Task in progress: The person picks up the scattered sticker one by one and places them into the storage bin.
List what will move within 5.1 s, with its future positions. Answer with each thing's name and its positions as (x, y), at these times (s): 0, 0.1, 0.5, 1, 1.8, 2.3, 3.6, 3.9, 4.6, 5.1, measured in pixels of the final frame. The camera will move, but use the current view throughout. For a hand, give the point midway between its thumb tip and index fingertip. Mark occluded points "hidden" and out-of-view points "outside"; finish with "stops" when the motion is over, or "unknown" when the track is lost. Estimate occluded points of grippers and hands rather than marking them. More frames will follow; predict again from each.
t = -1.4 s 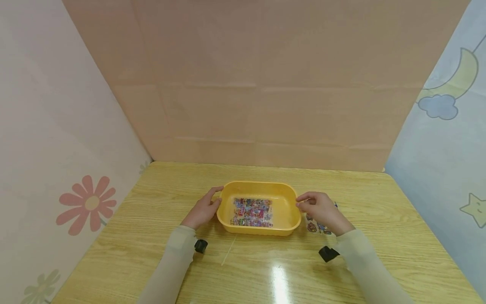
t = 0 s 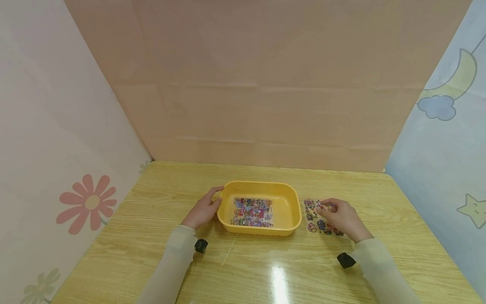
right hand: (325, 210) (326, 210) (335, 210) (337, 211) (338, 212) (338, 213) (339, 213) (341, 213) (347, 213) (348, 212)

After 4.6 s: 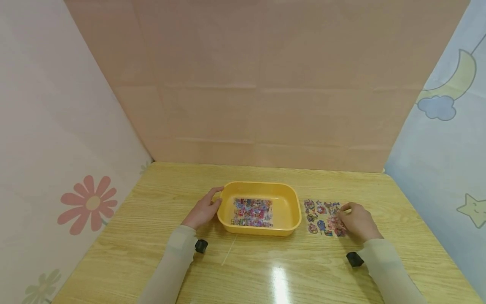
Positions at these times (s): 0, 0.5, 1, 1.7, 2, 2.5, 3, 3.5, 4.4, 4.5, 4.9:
clear sticker sheet with puppy and bone designs: (324, 218) (324, 217) (324, 215) (324, 211) (324, 209) (324, 207) (318, 204) (311, 202) (297, 202) (296, 202) (290, 203)
right hand: (346, 213) (347, 212) (347, 210) (348, 206) (348, 203) (347, 200) (341, 197) (333, 197) (322, 196) (320, 196) (314, 196)

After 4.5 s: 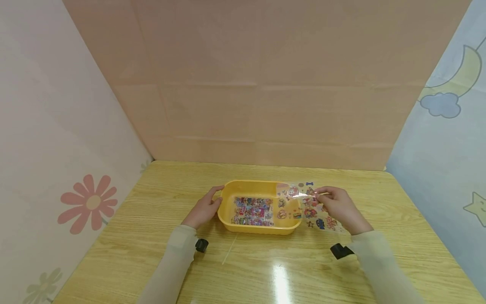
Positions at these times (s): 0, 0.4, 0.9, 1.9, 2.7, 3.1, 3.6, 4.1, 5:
clear sticker sheet with puppy and bone designs: (296, 201) (291, 202) (284, 205) (277, 209) (252, 211) stops
right hand: (321, 194) (315, 194) (306, 196) (295, 199) (295, 201) (297, 202) (307, 203) (320, 206) (335, 206)

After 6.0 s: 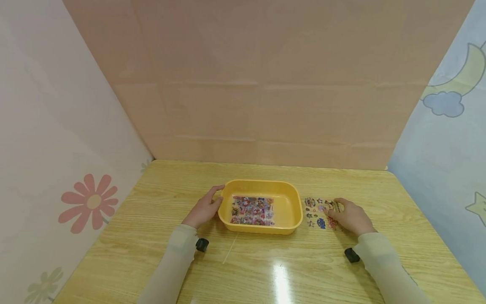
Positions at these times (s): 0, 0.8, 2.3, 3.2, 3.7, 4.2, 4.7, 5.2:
right hand: (337, 207) (337, 208) (342, 209) (346, 210) (346, 208) (348, 206) (350, 204) (352, 201)

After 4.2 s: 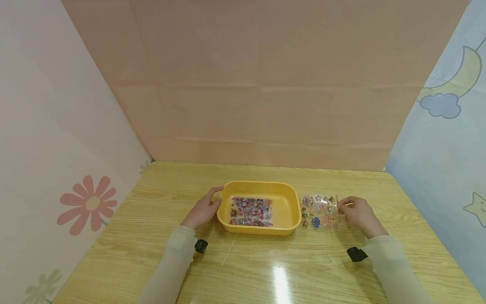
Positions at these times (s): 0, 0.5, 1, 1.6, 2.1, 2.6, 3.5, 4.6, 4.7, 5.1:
clear sticker sheet with blue and pink designs: (320, 212) (321, 209) (324, 206) (323, 203) (318, 202) (311, 202) (294, 203) (277, 210) stops
right hand: (346, 207) (348, 204) (350, 202) (348, 199) (341, 197) (334, 196) (319, 195) (299, 201) stops

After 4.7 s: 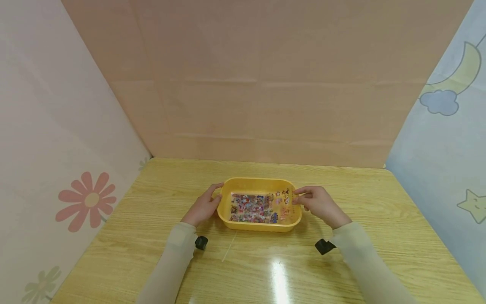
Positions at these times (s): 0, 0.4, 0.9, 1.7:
clear sticker sheet with blue and pink designs: (277, 207) (276, 207) (270, 208) (259, 209)

